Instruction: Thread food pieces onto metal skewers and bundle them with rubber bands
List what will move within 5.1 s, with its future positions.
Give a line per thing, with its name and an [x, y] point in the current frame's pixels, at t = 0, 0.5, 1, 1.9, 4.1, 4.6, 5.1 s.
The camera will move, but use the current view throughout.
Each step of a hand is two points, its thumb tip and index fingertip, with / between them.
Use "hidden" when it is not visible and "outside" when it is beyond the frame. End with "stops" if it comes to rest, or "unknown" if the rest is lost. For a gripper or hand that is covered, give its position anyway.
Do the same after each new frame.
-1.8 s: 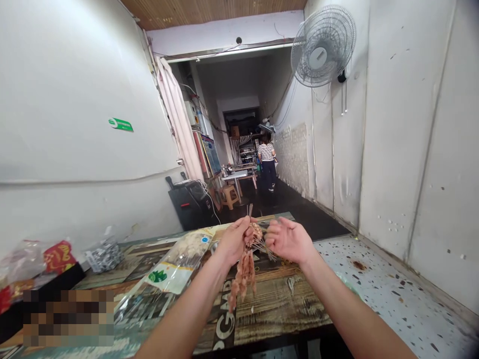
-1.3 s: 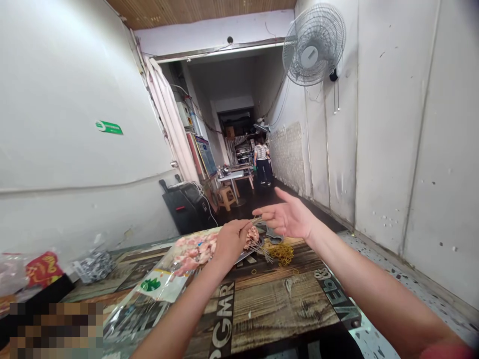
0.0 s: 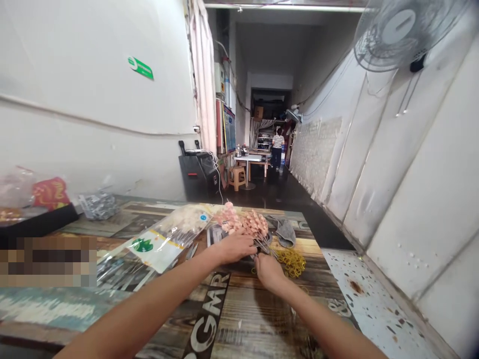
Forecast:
bundle of pink meat skewers: [231, 222] [226, 237] stops
bundle of white food skewers: hidden hidden hidden hidden hidden [148, 248] [133, 252]
left hand: [250, 252]/[252, 256] [234, 272]/[244, 265] [213, 294]/[223, 288] [211, 293]/[222, 290] [113, 255]/[113, 261] [119, 259]/[120, 263] [118, 256]/[122, 258]
right hand: [257, 258]/[257, 264] [246, 264]/[253, 263] [246, 273]/[255, 277] [237, 284]/[242, 293] [135, 268]/[137, 271] [129, 254]/[126, 256] [132, 261]/[129, 261]

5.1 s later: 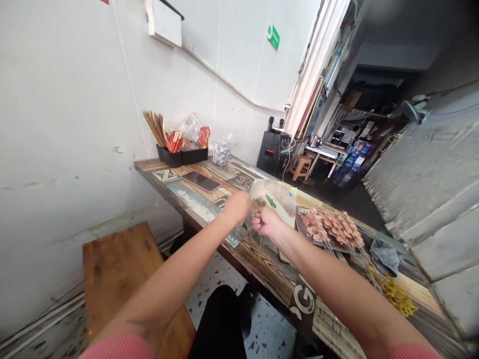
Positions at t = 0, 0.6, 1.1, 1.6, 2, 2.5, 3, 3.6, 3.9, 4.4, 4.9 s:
bundle of white food skewers: [260, 204] [300, 252] [375, 223] [385, 229] [377, 228] [376, 228] [363, 227] [344, 224] [340, 215] [340, 222] [352, 230]
left hand: [248, 202]/[246, 204] [253, 216]/[246, 223] [384, 269]/[373, 261] [401, 276]/[381, 268] [394, 271]/[375, 263] [380, 268]/[368, 259] [376, 267]/[365, 260] [363, 266]/[348, 258] [345, 255]/[330, 248] [357, 264]/[342, 257] [360, 269]/[349, 260]
right hand: [256, 211]/[258, 210] [334, 324]/[329, 343] [394, 284]/[372, 289] [394, 286]/[373, 289] [389, 286]/[369, 285] [386, 286]/[372, 294] [382, 282]/[365, 284] [396, 279]/[375, 271] [409, 281]/[385, 271] [380, 281]/[361, 276] [365, 286]/[354, 294]

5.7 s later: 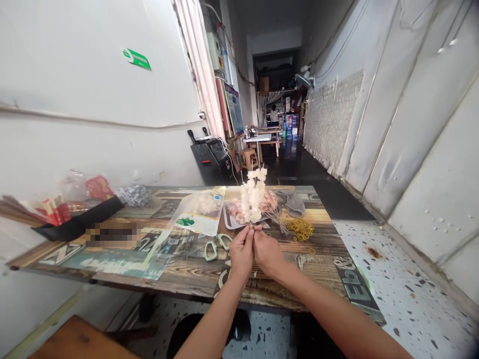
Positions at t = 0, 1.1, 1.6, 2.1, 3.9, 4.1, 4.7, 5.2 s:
bundle of white food skewers: [253, 199] [238, 206] [100, 225] [69, 252] [260, 206] [255, 205] [256, 205] [257, 208]
left hand: [253, 229]/[257, 224] [252, 235]/[255, 235] [145, 252]/[150, 259] [104, 283]/[117, 284] [272, 238]/[275, 239] [268, 236]/[270, 239] [272, 232]/[272, 238] [271, 249]/[281, 242]
right hand: [252, 237]/[250, 235] [253, 247]/[252, 250] [218, 262]/[222, 269] unknown

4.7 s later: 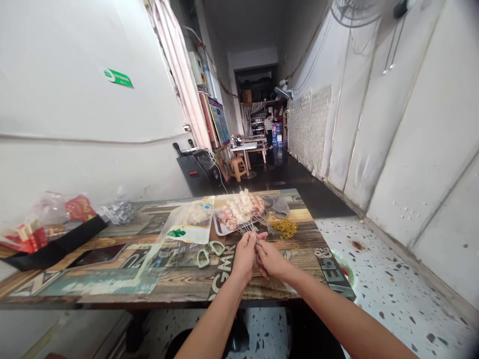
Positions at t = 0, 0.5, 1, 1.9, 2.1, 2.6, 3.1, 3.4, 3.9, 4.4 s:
bundle of white food skewers: [242, 209] [243, 212] [236, 213] [214, 187] [220, 191] [234, 214] [244, 204] [252, 197] [235, 232] [223, 257]
left hand: [258, 232]/[259, 238] [258, 247]/[266, 239] [268, 246]/[272, 247] [255, 177]/[256, 187] [263, 173]/[261, 184] [277, 196]/[277, 207] unknown
right hand: [253, 246]/[253, 252] [262, 240]/[268, 248] [266, 244]/[271, 251] [302, 223]/[286, 231] [295, 213]/[286, 210] [289, 194]/[286, 195] [306, 214]/[352, 166] [297, 210]/[294, 205] [293, 231]/[290, 230] [281, 239]/[281, 242]

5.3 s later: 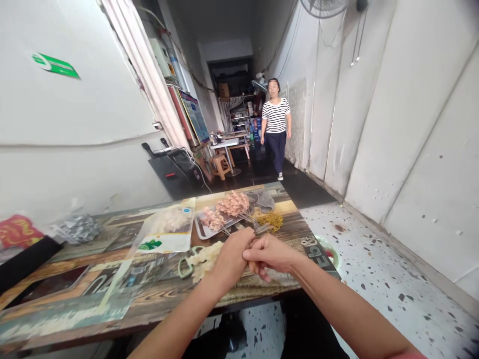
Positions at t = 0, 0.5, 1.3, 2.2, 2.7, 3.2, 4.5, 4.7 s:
bundle of white food skewers: [206, 259] [201, 244] [202, 252] [194, 257] [196, 255] [179, 255] [194, 251] [201, 274]
yellow rubber band: [257, 223] [251, 218] [254, 240] [259, 231] [251, 228] [259, 228] [247, 220] [248, 220]
left hand: [251, 235]/[250, 245] [243, 216]/[248, 221] [253, 240]/[253, 244] [243, 237]/[245, 243] [247, 232]/[245, 246] [237, 231]/[230, 245] [244, 223]/[232, 237] [244, 224]/[234, 238]
right hand: [246, 251]/[252, 264] [253, 217]/[252, 224] [255, 240]/[259, 254] [258, 240]/[263, 227] [248, 240]/[259, 233] [254, 243]/[258, 221] [238, 232]/[239, 207] [241, 228]/[240, 204]

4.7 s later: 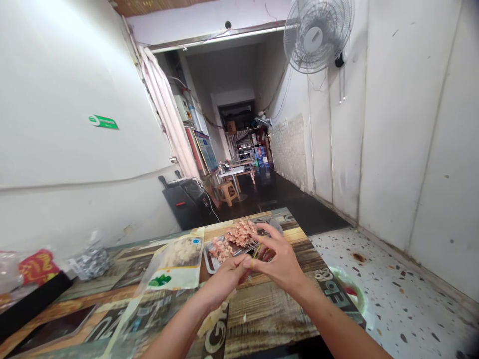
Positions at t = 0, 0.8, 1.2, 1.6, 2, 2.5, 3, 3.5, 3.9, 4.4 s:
bundle of white food skewers: [212, 314] [215, 304] [218, 303] [186, 286] [192, 306] [170, 274] [181, 262] [176, 267] [170, 269] [178, 271]
yellow rubber band: [257, 252] [245, 251] [251, 247] [248, 239] [237, 253] [241, 245] [241, 249] [233, 254] [242, 246] hidden
left hand: [253, 258]/[244, 273] [242, 244]/[244, 245] [243, 237]/[243, 246] [240, 248]/[248, 247] [234, 246]/[240, 244] [233, 247]/[236, 253] [232, 245]/[235, 248] [232, 244]/[240, 239] [237, 248]/[240, 253] [236, 256]/[248, 248]
right hand: [250, 261]/[249, 236] [258, 292]/[257, 294] [288, 238]/[277, 243] [284, 206]/[252, 225] [245, 280]/[250, 283] [259, 229]/[244, 242] [260, 240]/[255, 241] [243, 268]/[240, 268] [263, 226]/[253, 223] [253, 252]/[247, 249]

